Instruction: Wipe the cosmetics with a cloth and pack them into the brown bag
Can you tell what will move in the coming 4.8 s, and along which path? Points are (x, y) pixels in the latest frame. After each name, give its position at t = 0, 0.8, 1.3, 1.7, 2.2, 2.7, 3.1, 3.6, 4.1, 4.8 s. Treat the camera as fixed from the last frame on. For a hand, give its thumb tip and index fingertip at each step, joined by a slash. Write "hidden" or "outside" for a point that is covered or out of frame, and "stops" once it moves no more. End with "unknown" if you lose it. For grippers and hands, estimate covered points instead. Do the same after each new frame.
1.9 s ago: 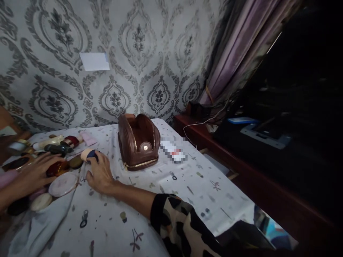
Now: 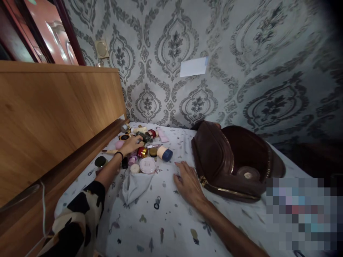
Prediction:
white cloth: (135, 186) (140, 185) (116, 145) (120, 151) (101, 149) (101, 148) (102, 149) (104, 150) (109, 148) (109, 148)
square gold glitter compact: (125, 137) (125, 137) (125, 137) (125, 137) (125, 137) (125, 137) (125, 137) (125, 137) (121, 136) (139, 137)
left hand: (142, 143)/(143, 140) (139, 197)/(140, 186) (121, 143)/(116, 148) (120, 143)/(116, 147) (97, 138)/(98, 145) (98, 138)/(99, 144) (100, 138)/(100, 143) (101, 140)/(101, 143) (107, 139)/(107, 141) (104, 140)/(105, 143)
right hand: (176, 174)/(175, 164) (174, 175)/(173, 167) (162, 163)/(158, 156) (144, 158)/(141, 151) (138, 156)/(139, 150) (139, 147)/(142, 141) (134, 145)/(134, 140) (136, 138)/(136, 139) (121, 143)/(121, 138) (142, 130)/(137, 133)

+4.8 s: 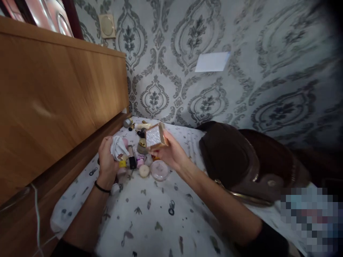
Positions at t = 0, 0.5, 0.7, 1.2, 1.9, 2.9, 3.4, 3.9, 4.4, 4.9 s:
white cloth: (118, 147) (179, 175) (193, 180) (185, 171) (190, 175) (180, 174) (191, 178) (184, 183) (179, 177) (180, 181)
square gold glitter compact: (155, 136) (183, 177) (193, 197) (194, 192) (203, 192) (193, 199) (204, 184) (196, 184) (187, 189) (198, 200)
left hand: (114, 137)/(113, 142) (186, 175)/(192, 169) (198, 179)/(202, 176) (187, 166)/(186, 166) (193, 182)/(192, 164) (184, 172)/(182, 166) (197, 190)/(200, 174) (186, 173)/(187, 163) (183, 167)/(187, 172) (186, 172)/(184, 178)
right hand: (160, 129)/(152, 132) (188, 169)/(174, 171) (193, 178)/(177, 178) (204, 178)/(188, 177) (207, 182)/(197, 175) (199, 178)/(181, 196) (206, 178)/(195, 174) (199, 179)/(192, 182) (189, 183)/(185, 192) (196, 195)/(183, 194)

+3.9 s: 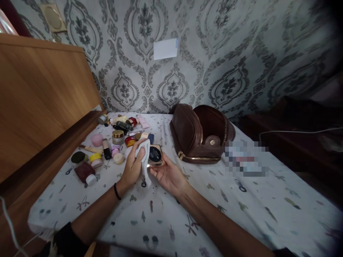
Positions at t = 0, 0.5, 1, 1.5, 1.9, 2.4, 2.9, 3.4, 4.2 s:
white cloth: (144, 156) (141, 153) (143, 156) (163, 153) (148, 152) (141, 158) (150, 159) (140, 156) (146, 156)
square gold glitter compact: (155, 155) (149, 160) (152, 164) (157, 155) (161, 148) (150, 161) (155, 168) (151, 154) (160, 150)
left hand: (143, 147)/(146, 140) (141, 143)/(149, 147) (146, 147)/(147, 153) (156, 165)/(163, 149) (145, 148)/(151, 144) (141, 144)/(145, 146) (150, 156)/(152, 159) (141, 144)/(144, 145) (145, 147)/(149, 153)
right hand: (159, 151)/(153, 154) (152, 156)/(148, 163) (151, 161)/(145, 164) (167, 147)/(158, 145) (163, 146)/(156, 148) (148, 163)/(147, 166) (148, 168)/(151, 173) (151, 159)/(147, 154) (162, 150)/(161, 150)

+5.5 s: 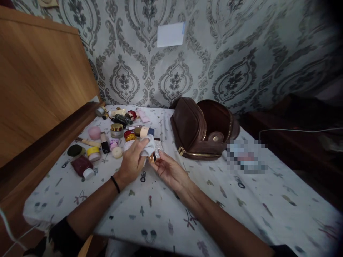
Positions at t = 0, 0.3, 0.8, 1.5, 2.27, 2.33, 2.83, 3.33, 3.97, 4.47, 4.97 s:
white cloth: (148, 147) (166, 164) (155, 155) (152, 145) (156, 170) (154, 174) (163, 178) (179, 152) (198, 120) (190, 137) (189, 141)
square gold glitter compact: (155, 154) (160, 142) (159, 145) (159, 150) (168, 146) (167, 148) (195, 147) (246, 145) (296, 148) (312, 99) (296, 100)
brown leather bag: (204, 129) (204, 129) (204, 129) (204, 129) (204, 129) (204, 129) (204, 129) (204, 129) (205, 130) (200, 140) (199, 139)
left hand: (144, 150)/(149, 140) (157, 168)/(168, 166) (150, 160)/(156, 153) (143, 151)/(153, 141) (152, 148)/(155, 149) (151, 147)/(153, 149) (168, 149)/(167, 157) unknown
right hand: (157, 150)/(158, 151) (163, 144)/(158, 150) (169, 145)/(153, 147) (162, 155)/(154, 153) (152, 160)/(162, 137) (150, 163)/(160, 137) (169, 165)/(182, 133) (208, 163)/(212, 134) (234, 168)/(234, 139) (242, 114)/(229, 111) (185, 118)/(189, 117)

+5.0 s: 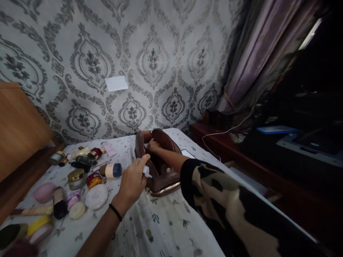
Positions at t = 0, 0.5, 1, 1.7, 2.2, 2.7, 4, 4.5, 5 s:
white cloth: (146, 171) (147, 173) (146, 169) (140, 183) (142, 187) (144, 186) (144, 187) (144, 186) (144, 183)
square gold glitter compact: (160, 145) (157, 148) (153, 151) stops
brown leather bag: (159, 163) (160, 163) (161, 162) (160, 171) stops
left hand: (139, 175)/(150, 157) (139, 177)/(150, 157) (138, 170)/(148, 157) (131, 184)/(143, 171) (132, 192)/(147, 166) (133, 192)/(148, 166) (133, 190)/(148, 166) (133, 188)/(149, 164) (133, 189)/(148, 159)
right hand: (145, 145)/(148, 142) (146, 152)/(151, 147) (166, 135)/(163, 132) (168, 140)/(165, 139) (154, 148)/(149, 146) (142, 160)/(144, 154) (152, 153)/(152, 149) unknown

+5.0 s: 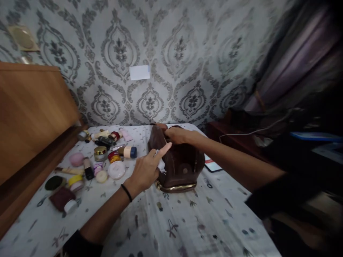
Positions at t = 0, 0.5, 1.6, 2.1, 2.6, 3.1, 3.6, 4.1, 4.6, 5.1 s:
white cloth: (161, 164) (128, 169) hidden hidden hidden (105, 148) (125, 192) (120, 198) (128, 181) (124, 196)
dark red perfume bottle: (115, 136) (115, 136) (115, 136) (115, 136) (114, 136) (115, 135) (133, 184) (132, 186) (136, 175) (132, 179)
left hand: (150, 167)/(167, 145) (126, 173)/(132, 170) (107, 150)/(102, 148) (105, 138)/(102, 142) (116, 140)/(110, 136) (116, 138)/(110, 133) (134, 190)/(134, 173) (127, 162)/(141, 167) (140, 183)/(135, 165) (133, 175)/(129, 173)
right hand: (167, 141)/(166, 140) (153, 175)/(142, 172) (125, 183)/(122, 184) (126, 184)/(122, 184) (127, 184)/(122, 184) (127, 175)/(125, 172) (134, 178)/(130, 173) (134, 187)/(131, 177) (142, 172)/(137, 169) (136, 183)/(134, 171)

